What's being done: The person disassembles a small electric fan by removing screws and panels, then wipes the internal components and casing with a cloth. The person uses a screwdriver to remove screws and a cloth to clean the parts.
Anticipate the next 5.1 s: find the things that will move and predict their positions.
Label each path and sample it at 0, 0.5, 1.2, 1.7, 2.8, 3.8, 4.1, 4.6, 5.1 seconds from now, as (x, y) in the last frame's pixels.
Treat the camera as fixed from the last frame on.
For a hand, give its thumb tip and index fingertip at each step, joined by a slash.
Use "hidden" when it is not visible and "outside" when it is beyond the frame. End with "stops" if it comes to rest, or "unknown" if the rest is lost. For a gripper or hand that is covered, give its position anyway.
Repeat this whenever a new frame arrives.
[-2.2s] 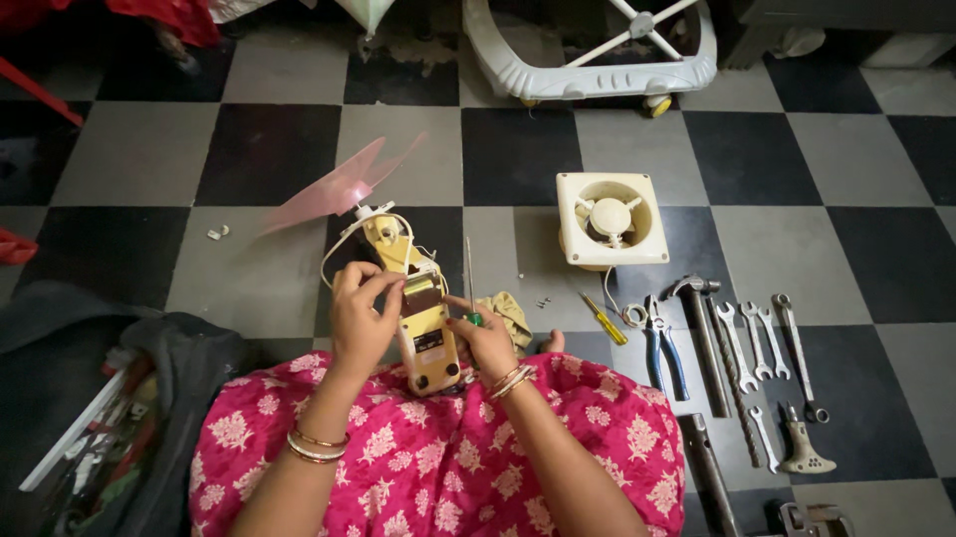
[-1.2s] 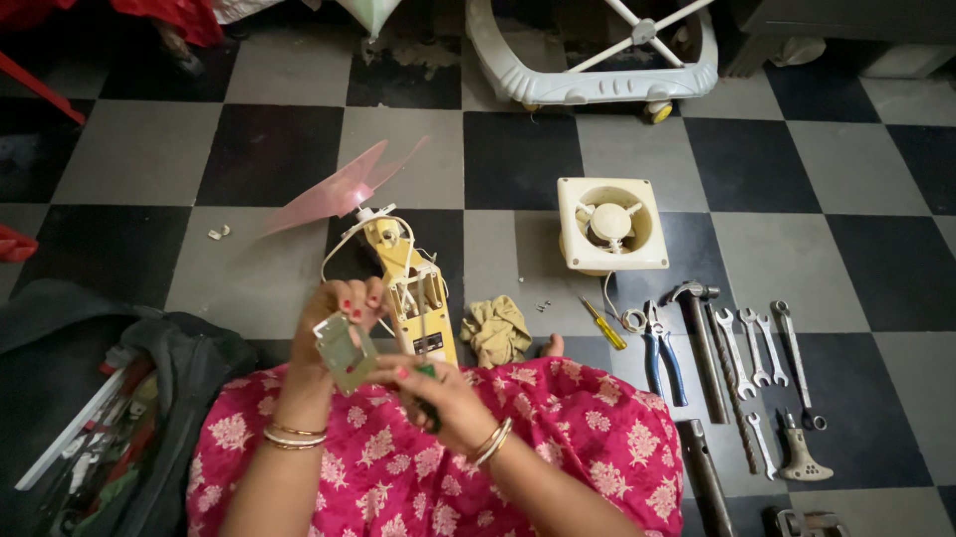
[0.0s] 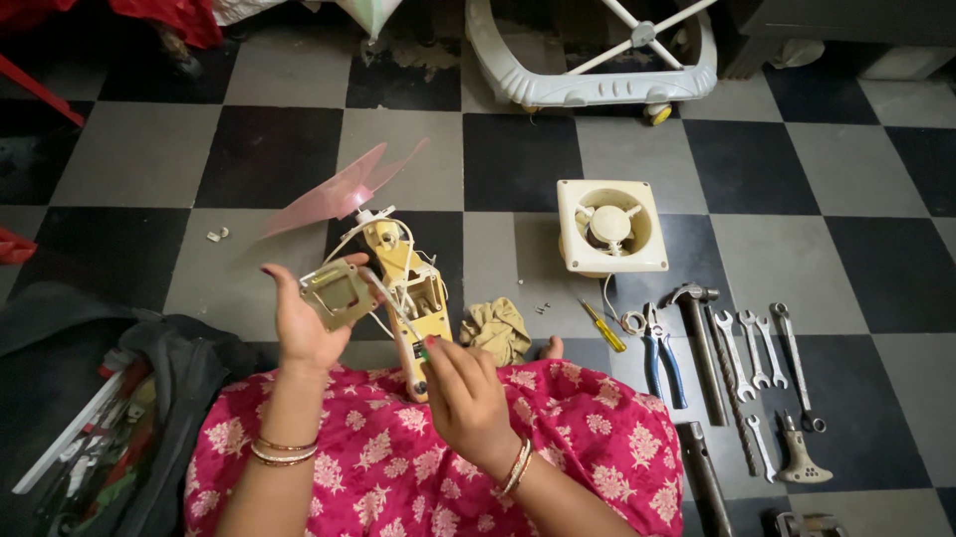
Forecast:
small square metal transformer: (339, 294) (349, 296) (354, 299) (368, 305) (370, 304) (344, 300) (340, 300) (335, 301) (369, 308)
green-handled screwdriver: (409, 330) (389, 341) (418, 327) (414, 330) (393, 368) (523, 272) (532, 296) (547, 304) (565, 314)
beige cloth: (496, 330) (496, 330) (496, 330) (496, 330) (496, 330) (496, 330) (496, 330) (496, 330) (463, 339)
left hand: (262, 262)/(359, 258) (270, 267)/(373, 264) (281, 268)/(372, 270) (316, 277)/(386, 288) (302, 276)/(394, 284) (282, 275)/(350, 267) (284, 274)/(344, 267) (280, 273)/(339, 268) (302, 271)/(384, 275)
right hand: (429, 372)/(430, 344) (412, 382)/(405, 343) (434, 360)/(432, 334) (446, 365)/(438, 334) (416, 378)/(412, 356) (524, 293)/(532, 277) (541, 305)/(548, 301) (566, 296)/(565, 294) (474, 340)/(471, 324)

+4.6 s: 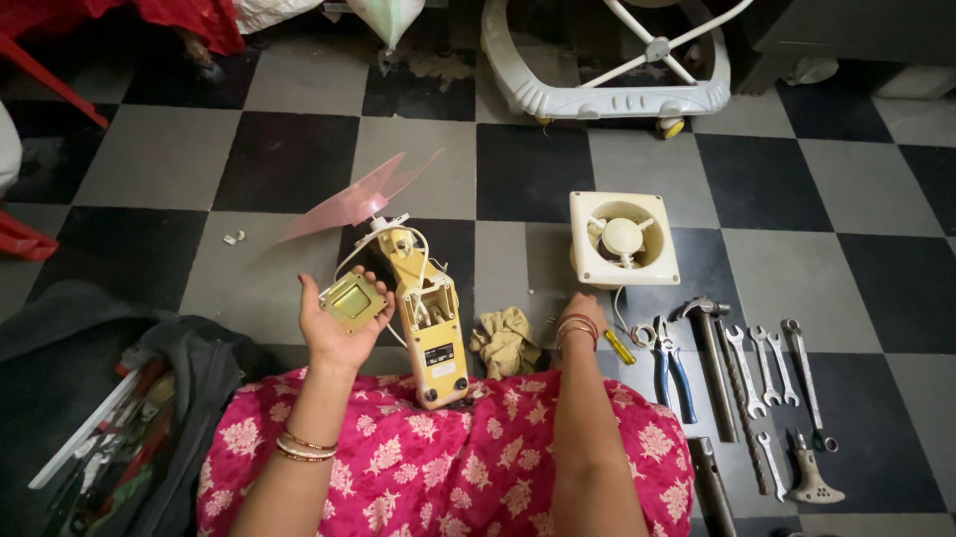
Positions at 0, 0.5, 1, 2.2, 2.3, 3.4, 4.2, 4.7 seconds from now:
small square metal transformer: (351, 303) (385, 311) hidden hidden hidden hidden hidden hidden
green-handled screwdriver: (562, 310) (580, 319) stops
beige cloth: (505, 342) (484, 344) (431, 310) (432, 313) (425, 319) (421, 308) (401, 347) (402, 353)
left hand: (299, 274)/(356, 271) (320, 273)/(401, 279) (377, 292)/(447, 278) (381, 295)/(453, 288) (378, 296)/(458, 290) (373, 288)/(433, 274) (317, 291)/(385, 268) (343, 304)/(423, 302)
right hand: (578, 303)/(577, 301) (485, 345)/(482, 329) (431, 354)/(418, 305) (441, 347)/(431, 315) (434, 352)/(423, 321) (429, 340)/(412, 311) (422, 363)/(425, 331) (381, 385)/(391, 363)

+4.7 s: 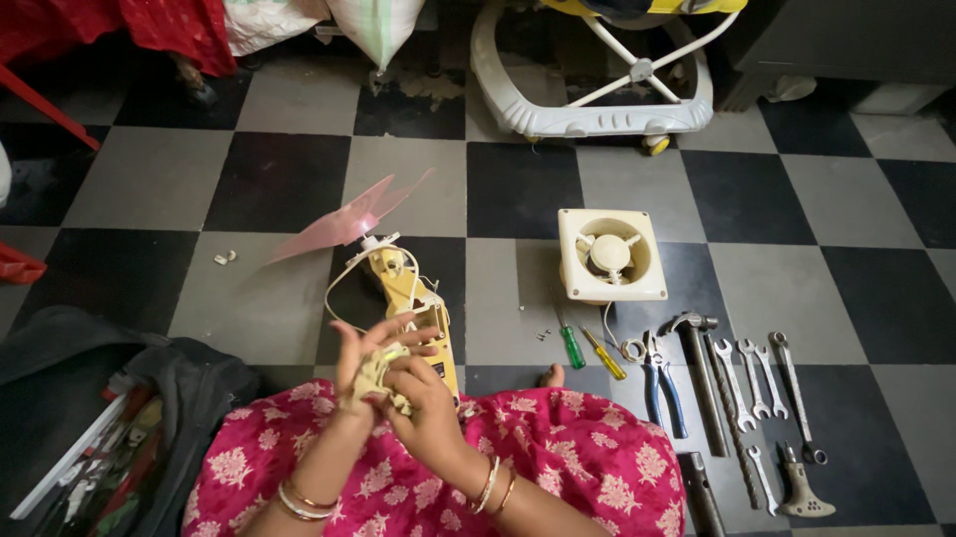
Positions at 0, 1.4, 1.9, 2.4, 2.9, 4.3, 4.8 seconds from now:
small square metal transformer: hidden (378, 333) (367, 354) hidden hidden (359, 391) (356, 366)
beige cloth: (382, 373) (394, 347) (426, 332) (405, 349) (398, 337) (428, 368) (507, 375)
left hand: (331, 323)/(411, 319) (354, 325)/(403, 304) (326, 319)/(401, 314) (332, 325)/(432, 335) (341, 333)/(393, 316) (346, 339)/(398, 350) (353, 336)/(374, 341)
right hand: (367, 404)/(378, 382) (400, 379)/(403, 342) (418, 356)/(429, 337) (381, 412)/(370, 377) (393, 380)/(392, 340) (446, 382)/(445, 370) (431, 380)/(447, 355)

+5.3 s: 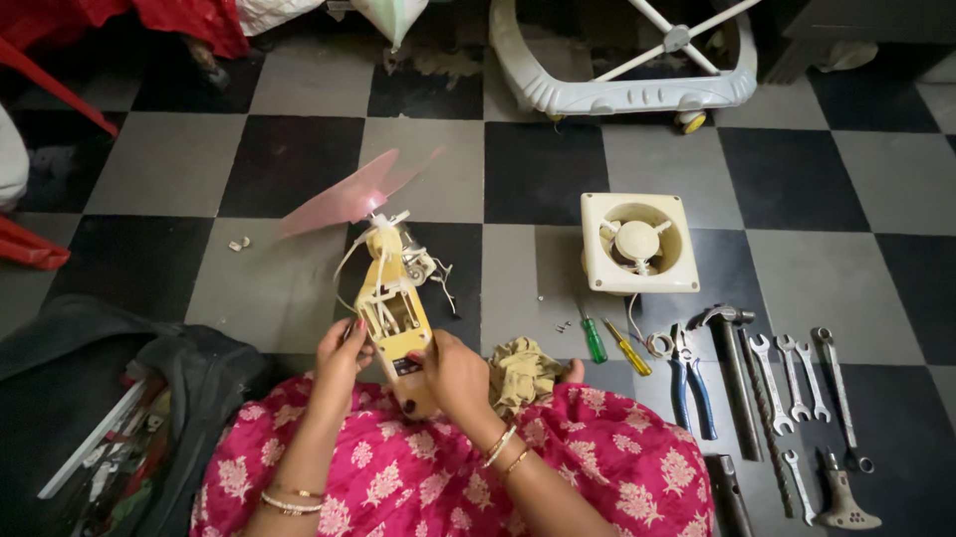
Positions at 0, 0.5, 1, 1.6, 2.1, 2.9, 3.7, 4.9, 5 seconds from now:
yellow electric fan with pink blades: (387, 286) (383, 292) (383, 292) (379, 291) (383, 292) (386, 290) (399, 284) (410, 286) (410, 285)
small square metal transformer: (353, 331) (368, 373) (520, 316) (520, 322) (509, 310) (501, 308) stops
green-handled screwdriver: (589, 328) (589, 328) (589, 328) (589, 328) (589, 328) (589, 323) (414, 388) (428, 390) (427, 390)
left hand: (361, 323)/(367, 319) (310, 356)/(363, 317) (336, 318)/(344, 315) (378, 331)/(368, 329) (379, 328)/(379, 326) (354, 326)/(366, 318) (373, 323)/(385, 318) (382, 315)/(405, 309) (382, 312)/(406, 304)
right hand: (419, 348)/(434, 349) (396, 376)/(399, 374) (534, 311)/(535, 307) (531, 327)/(530, 317) (525, 319)/(524, 309) (596, 327)/(605, 326) (433, 438)/(438, 413) (449, 390)/(442, 409) (453, 401)/(438, 405)

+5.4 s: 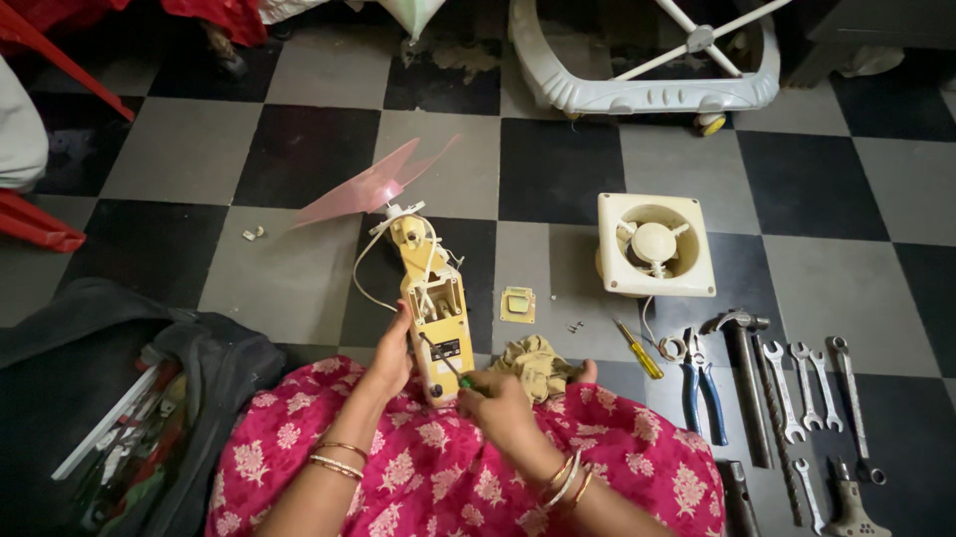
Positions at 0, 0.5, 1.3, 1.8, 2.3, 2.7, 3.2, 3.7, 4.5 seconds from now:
green-handled screwdriver: (459, 376) (455, 377) (450, 380) (441, 349) (456, 372) (451, 392) (458, 389) (465, 386) (463, 380)
right hand: (462, 394)/(454, 395) (448, 402)/(449, 364) (467, 387)/(445, 389) (463, 389)/(464, 381) (473, 363)/(470, 344) (459, 400)/(441, 417) (440, 398)/(439, 378) (491, 393)/(463, 409) (487, 377)/(469, 385)

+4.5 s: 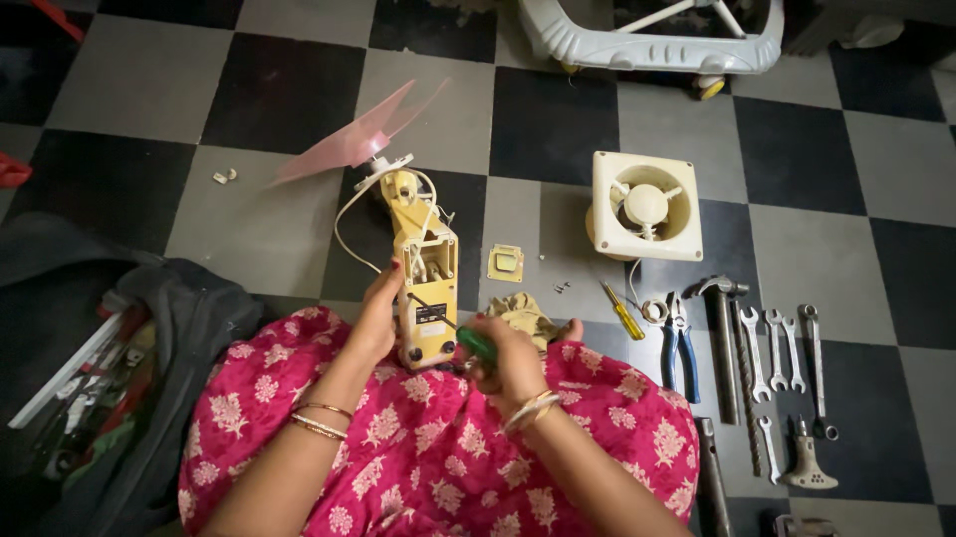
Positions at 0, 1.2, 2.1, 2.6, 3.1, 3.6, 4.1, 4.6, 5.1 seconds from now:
green-handled screwdriver: (456, 328) (429, 306) (429, 307) (464, 320) (441, 335) (433, 311) (449, 340) (424, 312) (447, 338)
right hand: (480, 325)/(462, 333) (444, 318)/(450, 286) (439, 351)/(451, 346) (501, 309)/(481, 301) (450, 364)/(447, 340) (444, 309)/(449, 292) (475, 350)/(445, 367) (431, 348)/(435, 339) (479, 344)/(458, 365)

